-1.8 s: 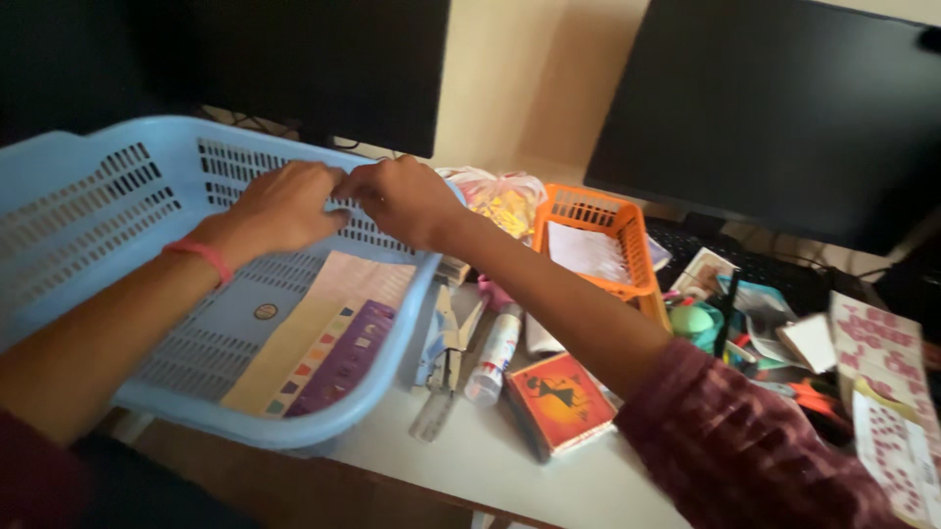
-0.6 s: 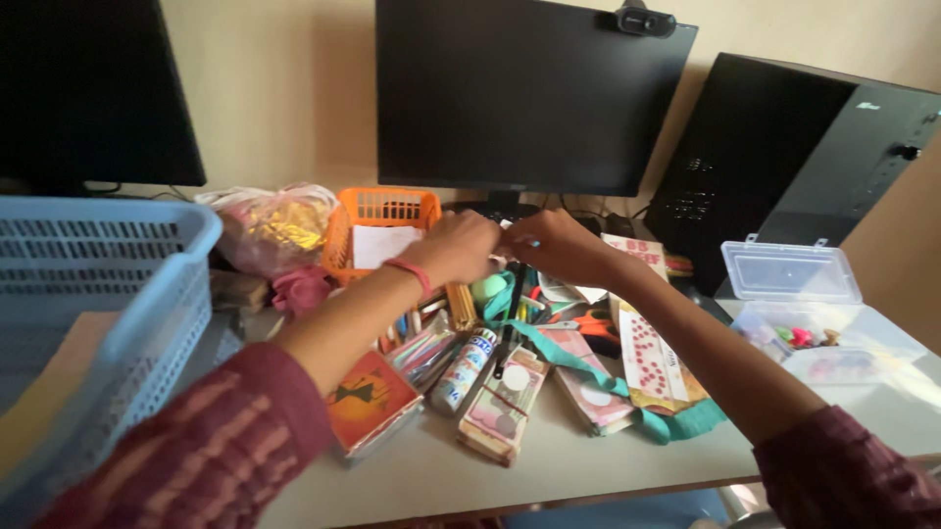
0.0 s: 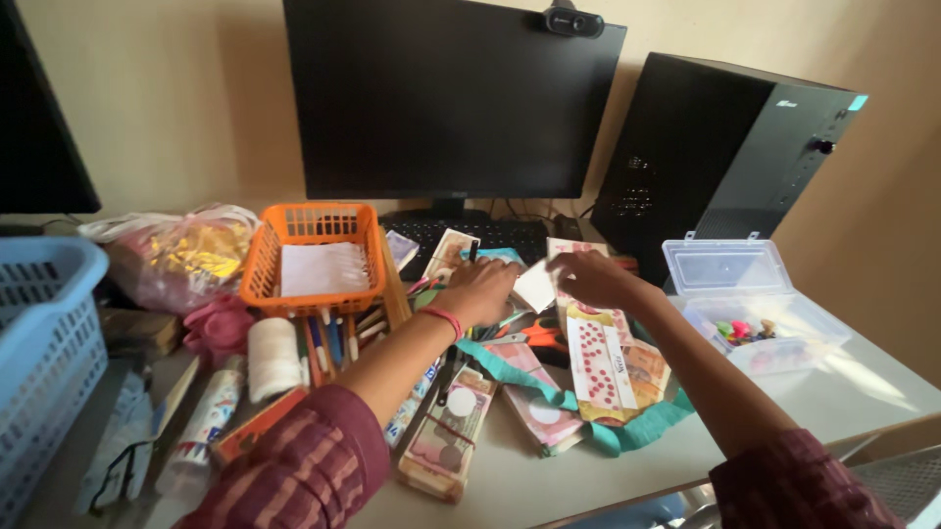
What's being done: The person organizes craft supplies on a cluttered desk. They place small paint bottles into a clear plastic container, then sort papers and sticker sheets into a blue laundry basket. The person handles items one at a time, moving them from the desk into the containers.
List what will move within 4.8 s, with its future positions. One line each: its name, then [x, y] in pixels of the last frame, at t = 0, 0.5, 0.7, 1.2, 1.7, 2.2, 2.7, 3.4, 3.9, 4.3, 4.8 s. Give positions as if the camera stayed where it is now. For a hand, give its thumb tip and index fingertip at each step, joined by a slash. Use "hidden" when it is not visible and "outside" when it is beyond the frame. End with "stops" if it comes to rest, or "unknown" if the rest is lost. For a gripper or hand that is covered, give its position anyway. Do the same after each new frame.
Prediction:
pink alphabet sticker sheet: [582, 279] [579, 286] [567, 288] [588, 236] [541, 245] [531, 253] [526, 259] [530, 271] [528, 250] [459, 220] [472, 230]
left hand: [506, 310]/[511, 275] [518, 342]/[541, 305] [516, 344]/[525, 333] [504, 332]/[502, 324] [505, 252]/[491, 235] [466, 226]/[444, 220] [473, 240]/[467, 221] [476, 304]/[513, 257] [478, 282]/[467, 221] [443, 244]/[435, 206] [406, 222]/[420, 235]
right hand: [564, 283]/[550, 272] [604, 316]/[615, 291] [589, 318]/[612, 286] [613, 264]/[618, 254] [578, 259]/[575, 245] [567, 252]/[565, 241] [570, 259]/[570, 251] [583, 249]/[578, 242] [582, 239]/[585, 226] [556, 278]/[566, 251] [542, 256]/[546, 238]

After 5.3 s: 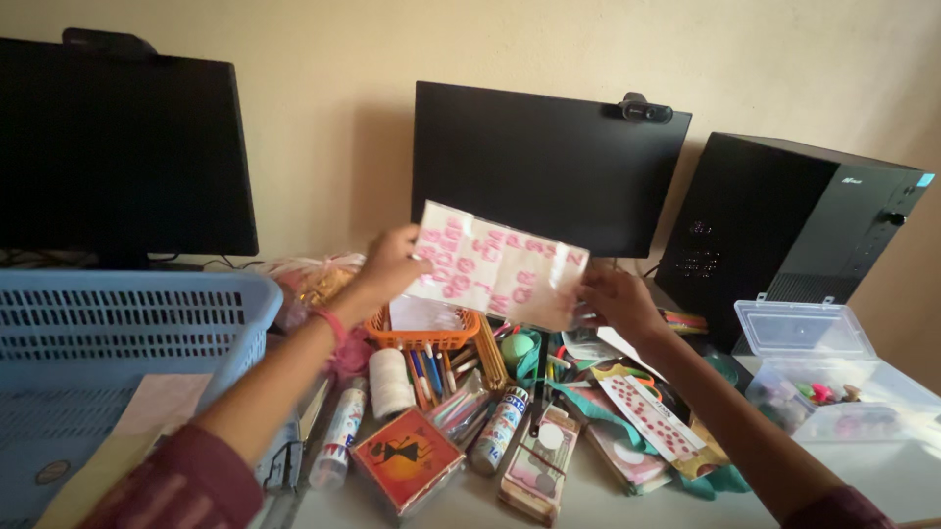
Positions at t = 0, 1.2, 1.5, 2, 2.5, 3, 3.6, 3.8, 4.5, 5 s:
pink alphabet sticker sheet: [497, 267] [140, 326] [85, 354] [63, 411] [108, 444] [126, 465] [124, 464] [106, 463] [77, 461] [77, 461]
left hand: [432, 267]/[437, 245] [72, 299]/[80, 339] [29, 354]/[32, 383] [12, 441]/outside [47, 488]/[19, 527] [46, 516]/outside [33, 511]/[59, 515] [41, 505]/[69, 500] [40, 446]/[58, 451] [145, 334]/[145, 318]
right hand: [582, 290]/[573, 289] [293, 257]/[289, 246] [215, 264]/[215, 258] [183, 315]/[166, 293] [207, 340]/[182, 331] [229, 365]/[214, 359] [205, 414]/[176, 426] [193, 405]/[158, 416] [131, 335]/[106, 350] [174, 328]/[142, 338]

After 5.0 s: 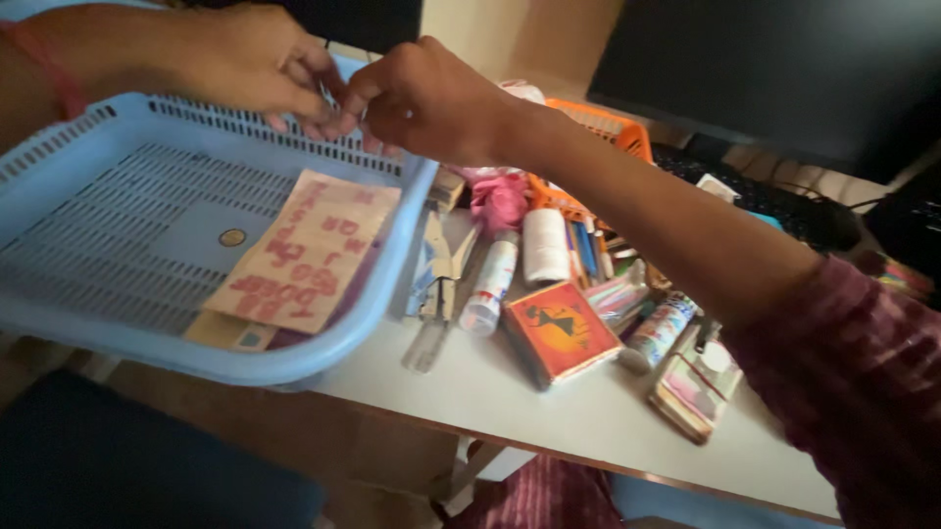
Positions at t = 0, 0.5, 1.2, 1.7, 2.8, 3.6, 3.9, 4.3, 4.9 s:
red dot bindi sticker card: hidden [817, 362] [817, 362] [817, 362] [817, 319] [787, 249] [786, 245] [798, 228] [793, 196]
left hand: [341, 125]/[333, 106] [535, 101]/[535, 113] [760, 224]/[754, 222] [771, 264]/[785, 246] [759, 298]/[758, 258] [766, 199]/[755, 202] [739, 199]/[737, 195] [730, 205]/[725, 193] [732, 163]/[728, 148]
right hand: [383, 123]/[350, 126] [577, 115]/[547, 119] [799, 222]/[782, 230] [834, 292]/[802, 284] [832, 302]/[826, 273] [839, 291]/[844, 281] [858, 275]/[849, 264] [904, 230]/[881, 233] [898, 241]/[882, 239]

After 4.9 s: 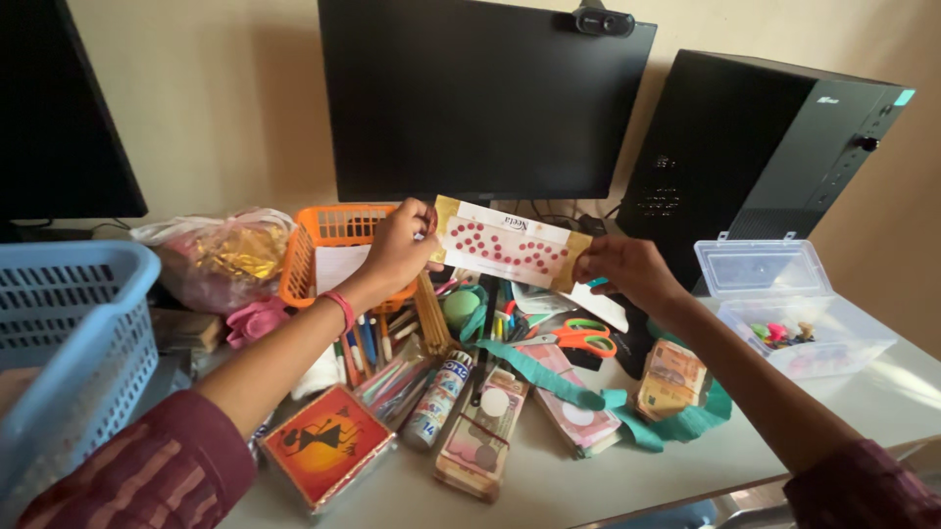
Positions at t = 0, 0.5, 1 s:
red dot bindi sticker card: [509, 244] [480, 242] [345, 243]
left hand: [441, 234]/[435, 222] [400, 218]/[397, 182] [264, 227]/[272, 220]
right hand: [584, 261]/[580, 260] [571, 233]/[566, 225] [459, 206]/[453, 196]

